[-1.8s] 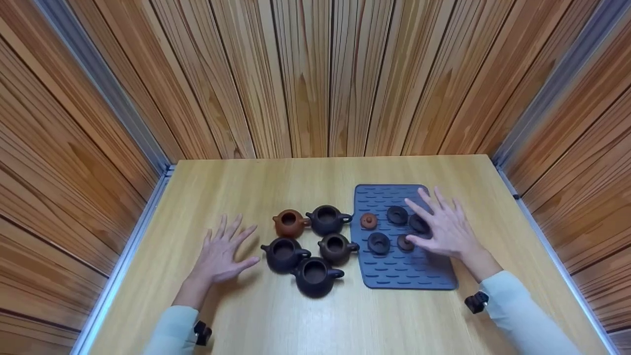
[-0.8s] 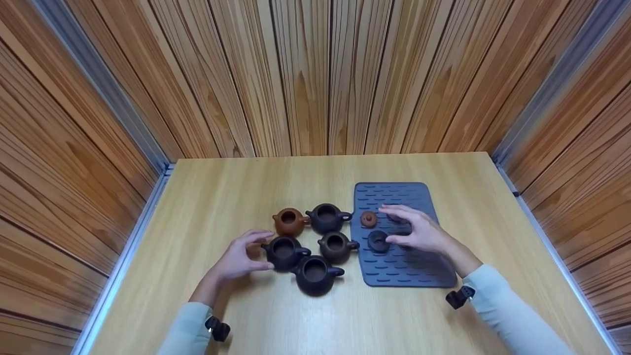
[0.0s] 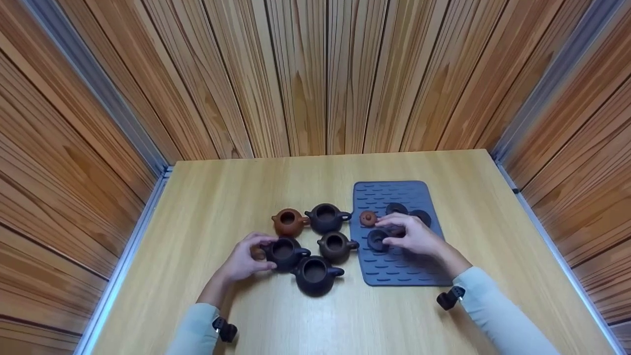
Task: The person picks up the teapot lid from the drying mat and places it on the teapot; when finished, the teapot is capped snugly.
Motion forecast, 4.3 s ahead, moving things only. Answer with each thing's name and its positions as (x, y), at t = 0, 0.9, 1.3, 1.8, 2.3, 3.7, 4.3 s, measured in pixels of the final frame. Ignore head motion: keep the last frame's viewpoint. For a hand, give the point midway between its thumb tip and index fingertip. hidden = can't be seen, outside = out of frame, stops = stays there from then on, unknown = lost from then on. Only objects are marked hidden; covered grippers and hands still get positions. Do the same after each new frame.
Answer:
dark round teapot lid: (378, 240) (378, 240) (378, 240) (380, 234) (373, 229) (315, 232) (295, 239)
right hand: (383, 234) (381, 240) (381, 239) (383, 233) (375, 227) (319, 231) (298, 236)

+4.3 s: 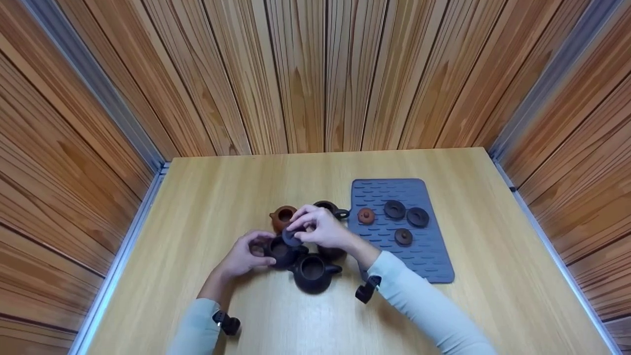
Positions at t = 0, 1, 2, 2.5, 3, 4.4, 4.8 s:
dark round teapot lid: (293, 237) (280, 246) stops
left hand: (280, 248) (279, 249) (279, 249) (279, 248) (279, 248) (276, 221) (284, 216)
right hand: (296, 233) (284, 246) (283, 244) (283, 245) (284, 246) (290, 253) (290, 255)

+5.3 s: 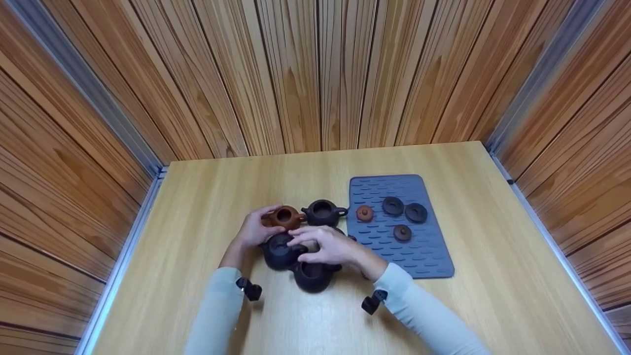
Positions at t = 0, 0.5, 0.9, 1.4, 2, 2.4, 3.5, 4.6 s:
right hand: (298, 253) (319, 240) (338, 228) (359, 215) (366, 213) (365, 214) (367, 215) (362, 205)

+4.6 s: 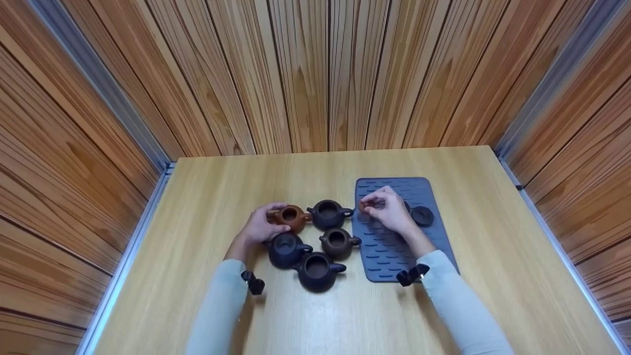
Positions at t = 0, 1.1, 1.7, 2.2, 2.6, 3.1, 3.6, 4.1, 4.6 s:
small red clay teapot lid: (367, 205) (331, 200) (311, 198) (298, 200) (292, 203) (290, 206) (290, 211) stops
right hand: (368, 207) (334, 201) (314, 201) (301, 203) (296, 205) (294, 206) (295, 211) stops

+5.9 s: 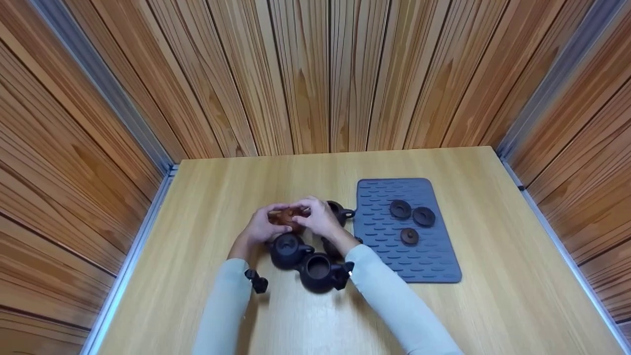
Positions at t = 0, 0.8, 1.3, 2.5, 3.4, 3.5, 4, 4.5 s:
left hand: (294, 217) (296, 218) (295, 218) (309, 208) (328, 210) stops
right hand: (296, 213) (305, 210) (324, 204) (358, 202) (392, 202) (395, 202) (397, 204) (400, 207)

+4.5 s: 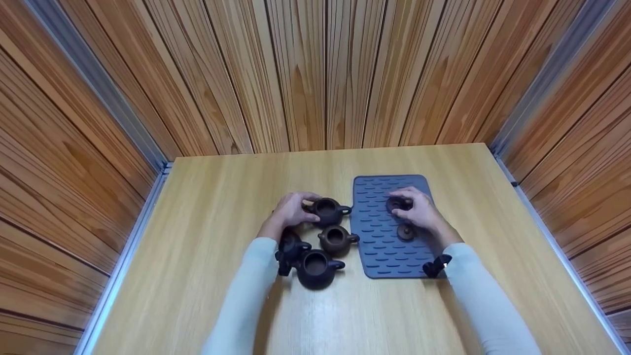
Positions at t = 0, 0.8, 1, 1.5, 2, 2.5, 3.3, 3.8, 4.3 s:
dark round teapot lid: (396, 205) (396, 205) (396, 206) (396, 205) (395, 203) (391, 200) (371, 196) (355, 194) (341, 195)
right hand: (396, 203) (396, 207) (397, 207) (396, 208) (396, 204) (391, 203) (371, 198) (356, 197) (341, 198)

